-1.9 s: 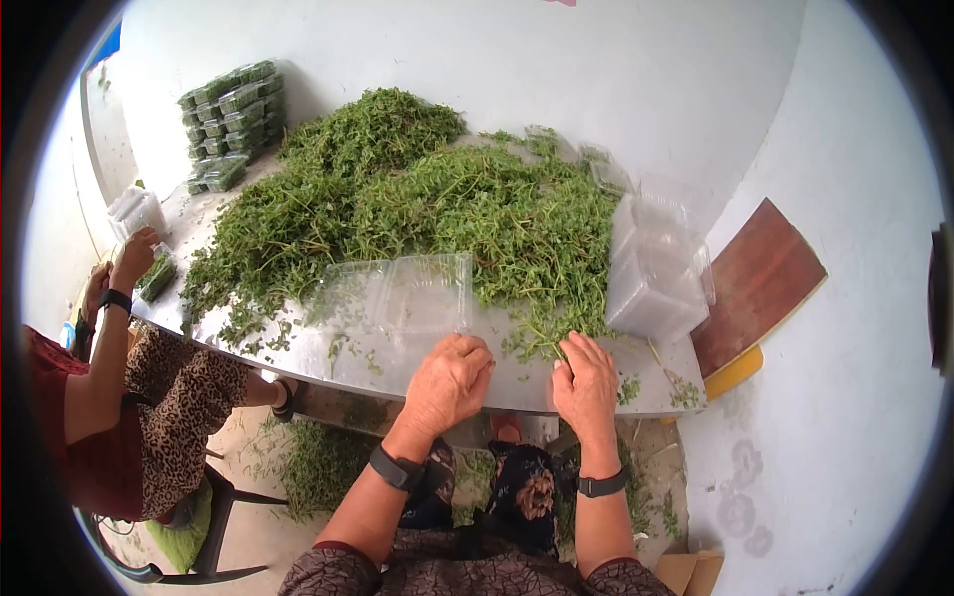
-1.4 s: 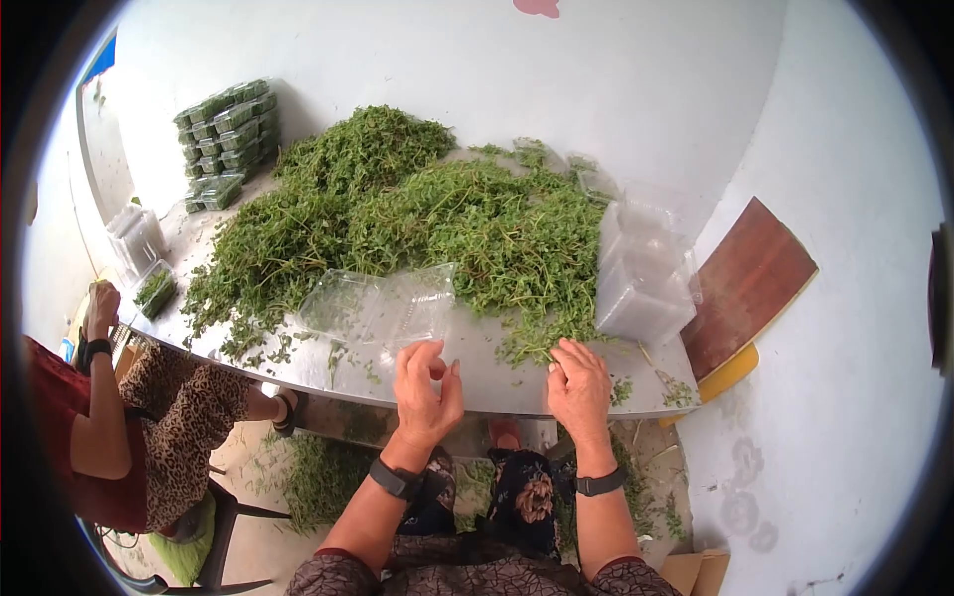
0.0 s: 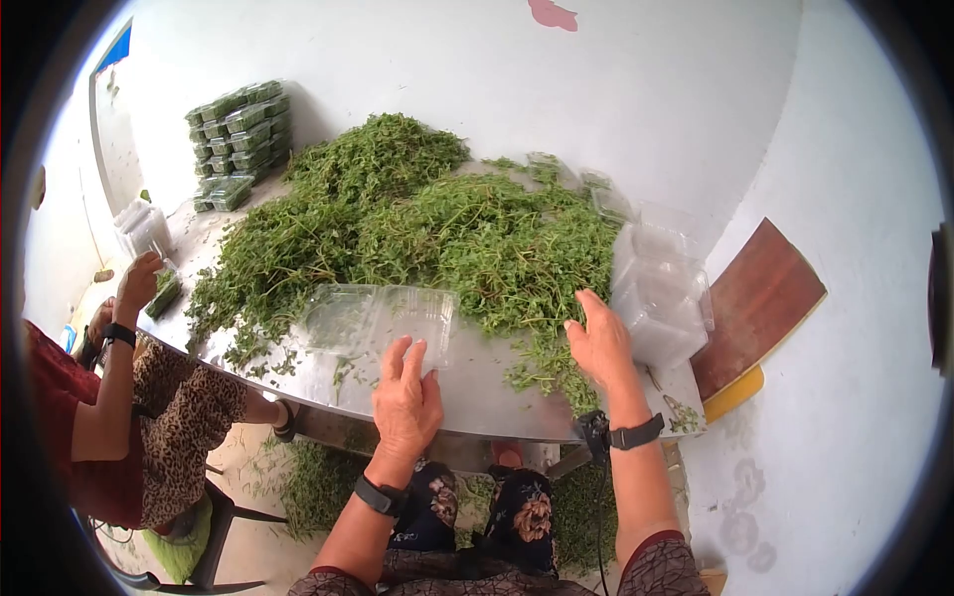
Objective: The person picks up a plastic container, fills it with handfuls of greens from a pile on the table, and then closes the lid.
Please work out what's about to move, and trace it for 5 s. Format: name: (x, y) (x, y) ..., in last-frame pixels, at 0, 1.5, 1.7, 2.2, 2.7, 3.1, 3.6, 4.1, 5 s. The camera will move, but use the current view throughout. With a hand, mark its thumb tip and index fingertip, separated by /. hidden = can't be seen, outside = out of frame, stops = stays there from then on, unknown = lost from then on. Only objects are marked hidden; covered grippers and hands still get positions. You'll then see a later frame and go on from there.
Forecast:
left hand: (426, 377)/(419, 343) (429, 376)/(423, 350) (429, 376)/(422, 351) (429, 376)/(421, 349) (428, 374)/(421, 348) (429, 376)/(421, 350) (431, 376)/(423, 351) (430, 376)/(421, 350) (435, 382)/(434, 359)
right hand: (573, 321)/(579, 296) (545, 379)/(539, 347) (546, 375)/(539, 353) (569, 331)/(569, 321) (577, 326)/(574, 303) (506, 327)/(518, 292) (563, 296)/(568, 295) (537, 365)/(538, 325) (557, 342)/(560, 352)

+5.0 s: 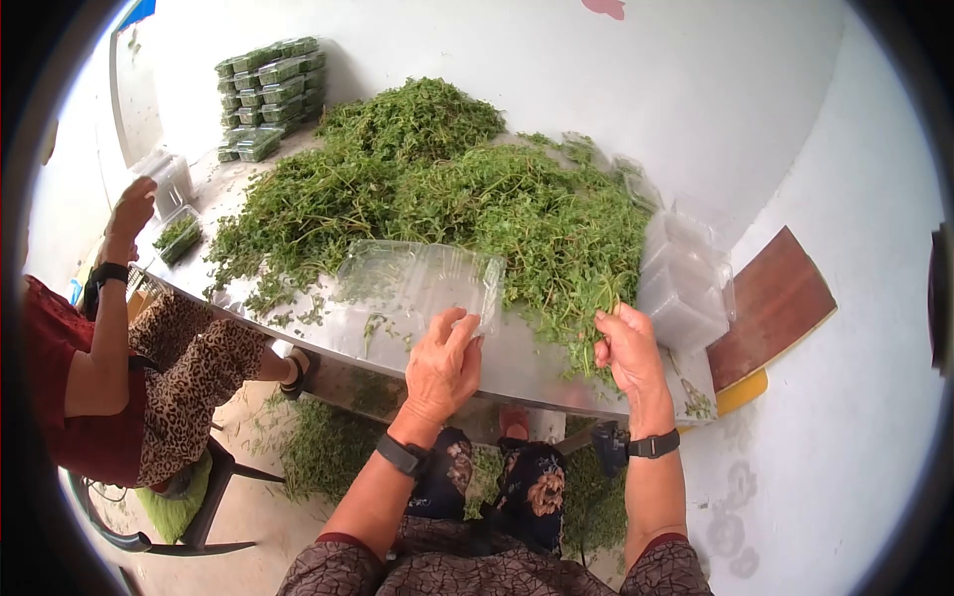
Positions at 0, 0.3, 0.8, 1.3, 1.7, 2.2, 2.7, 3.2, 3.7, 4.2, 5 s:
small bunch of leafy greens: (592, 325) (584, 325) (563, 336) (526, 361) (499, 388) (512, 402) (503, 398) (483, 366) (469, 276) (471, 275) (462, 290)
left hand: (470, 342)/(473, 318) (474, 344)/(473, 314) (461, 350)/(452, 318) (500, 374)/(522, 355) (489, 382)/(503, 375) (483, 386)/(495, 383) (519, 409)/(523, 387) (494, 370)/(498, 362) (459, 246)/(459, 244) (463, 265)/(454, 276) (451, 298)/(450, 272)
right hand: (595, 313)/(596, 322) (594, 300)/(593, 309) (571, 337)/(559, 330) (524, 368)/(511, 371) (505, 398)/(495, 408) (524, 401)/(506, 403) (508, 404)/(493, 415) (511, 405)/(500, 401) (534, 395)/(521, 395) (537, 395)/(524, 399) (542, 390)/(527, 394)

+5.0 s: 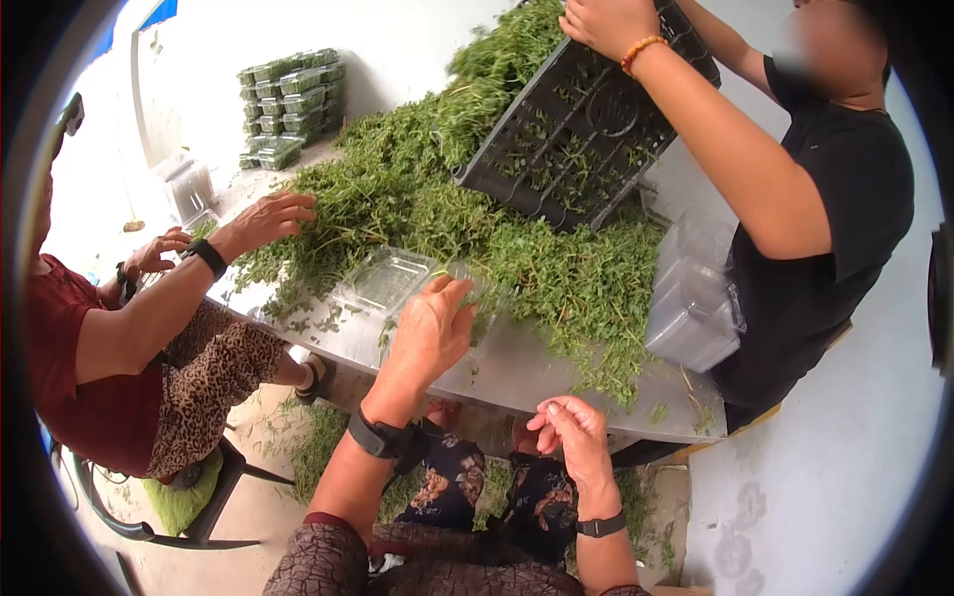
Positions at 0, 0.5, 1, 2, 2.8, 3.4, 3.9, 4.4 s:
clear plastic clamshell container: (417, 295) (424, 297) (430, 302) (436, 314) (441, 317) (432, 314) stops
small bunch of leafy greens: (471, 305) (473, 330) stops
bunch of greens with reddish stems: hidden hidden hidden (580, 324) (594, 329) (603, 343) (580, 356) (517, 335)
left hand: (465, 311)/(464, 286) (472, 356)/(463, 335) (479, 378)/(478, 342) (478, 389)/(474, 368) (482, 390)/(476, 366) (488, 397)/(484, 354) (559, 425)/(546, 310) (523, 364)/(511, 305)
right hand: (552, 404)/(537, 408) (551, 405)/(538, 409) (550, 405)/(537, 407) (577, 330)/(579, 326) (594, 340)/(602, 319) (615, 325)/(614, 311) (592, 343)/(592, 325) (534, 324)/(528, 308)

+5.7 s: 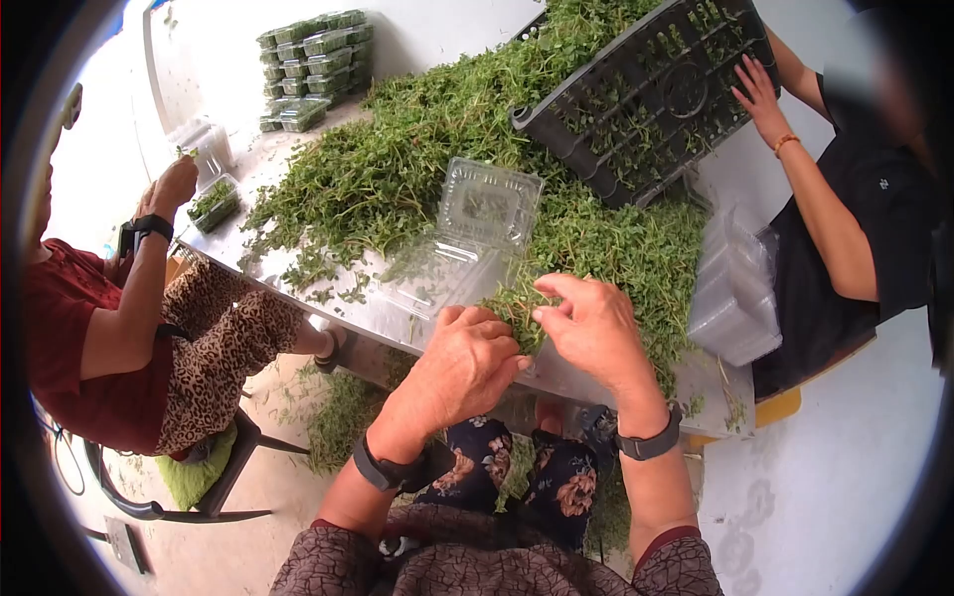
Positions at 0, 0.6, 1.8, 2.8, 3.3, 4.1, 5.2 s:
bunch of greens with reddish stems: (525, 305) (527, 300) (503, 310) (520, 296) (523, 310) stops
left hand: (516, 364)/(510, 355) (494, 330)/(500, 306) (518, 361)/(506, 352) (514, 332)/(512, 310) (510, 355)/(505, 321) (501, 359)/(502, 334) (461, 350)/(468, 334)
right hand: (541, 306)/(543, 289) (550, 269)/(549, 268) (521, 315)/(501, 307) (520, 333)/(509, 329) (631, 275)/(647, 239) (660, 273)/(660, 260) (659, 271)/(655, 261)

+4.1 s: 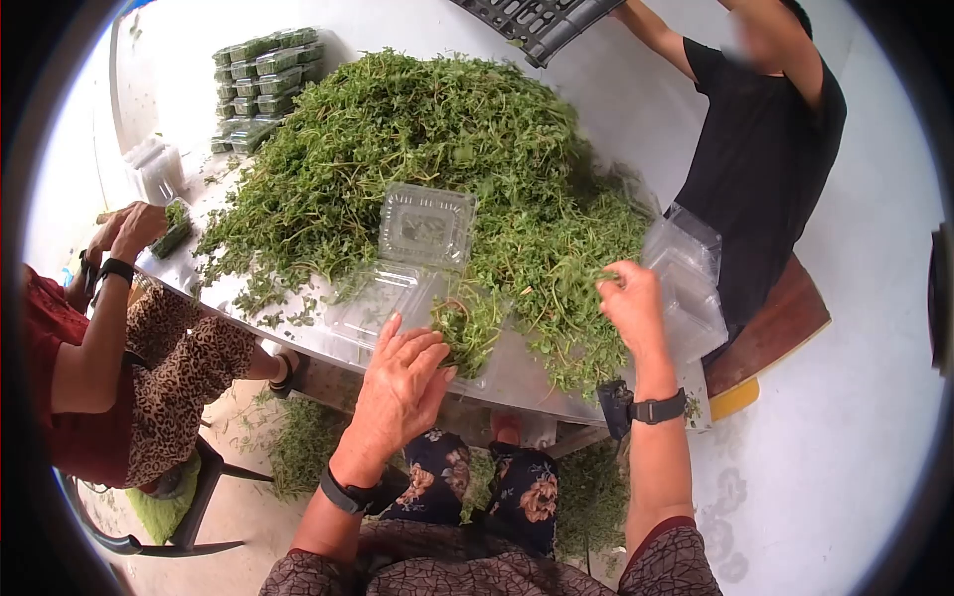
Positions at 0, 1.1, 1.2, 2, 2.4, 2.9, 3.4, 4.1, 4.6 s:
few leafy green sprigs: (596, 289) (590, 298) (583, 295) (483, 308) (469, 316) (464, 311) (458, 314) (459, 310) (472, 319)
left hand: (447, 374)/(445, 350) (407, 367)/(412, 351) (406, 367)/(411, 350) (411, 362)/(419, 346) (412, 360)/(422, 339) (469, 373)/(458, 339) (473, 373)/(457, 367) (467, 381)/(468, 360) (444, 377)/(446, 354)
right hand: (599, 281)/(599, 269) (597, 279)/(592, 270) (593, 277)/(588, 268) (500, 291)/(491, 284) (509, 312)/(505, 283) (477, 329)/(486, 320) (478, 322)/(483, 312) (446, 325)/(448, 312) (541, 304)/(558, 288)

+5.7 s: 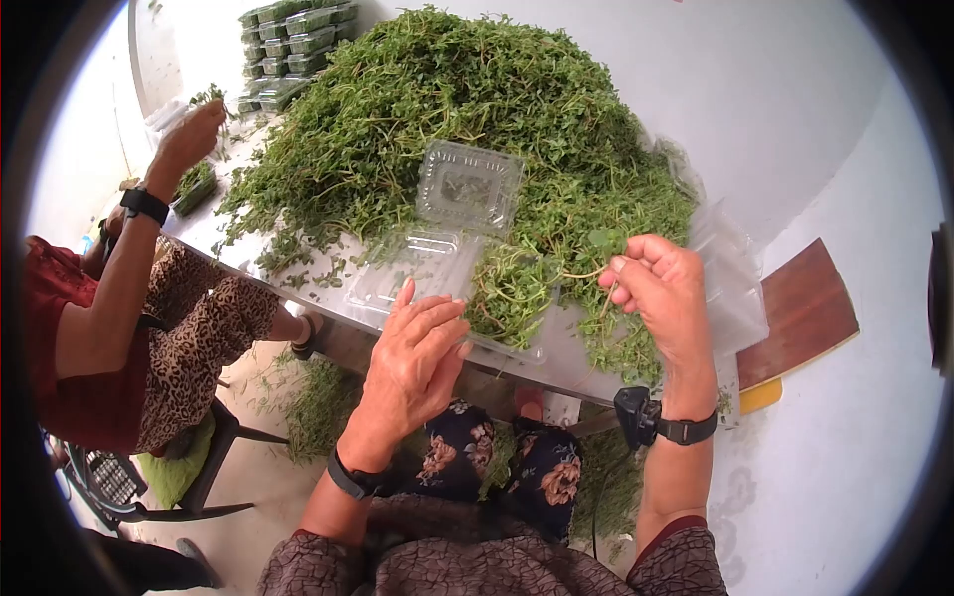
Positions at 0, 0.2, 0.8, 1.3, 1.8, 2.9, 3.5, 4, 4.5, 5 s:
green sprig with broad leaf: (587, 256) (508, 303) (521, 287) (521, 287) hidden hidden hidden hidden hidden hidden
long-stemmed green sprig: hidden hidden (597, 273) (611, 260) (599, 254) (522, 306) (516, 305) (509, 301) (511, 288) (515, 292)
left hand: (455, 346)/(468, 327) (446, 340)/(458, 322) (492, 373)/(497, 326) (480, 360)/(500, 334) (473, 327)/(492, 310) (485, 347)/(494, 318) (495, 349)/(498, 333) (498, 333)/(502, 298) (493, 333)/(503, 321) (496, 330)/(509, 311)
right hand: (614, 261)/(608, 264) (543, 303)/(539, 294) (600, 295)/(616, 281) (626, 272)/(628, 273) (638, 262)/(627, 264) (551, 327)/(543, 316) (539, 324)/(538, 318) (529, 319)/(533, 322) (521, 334)/(525, 324) (576, 323)/(580, 326)

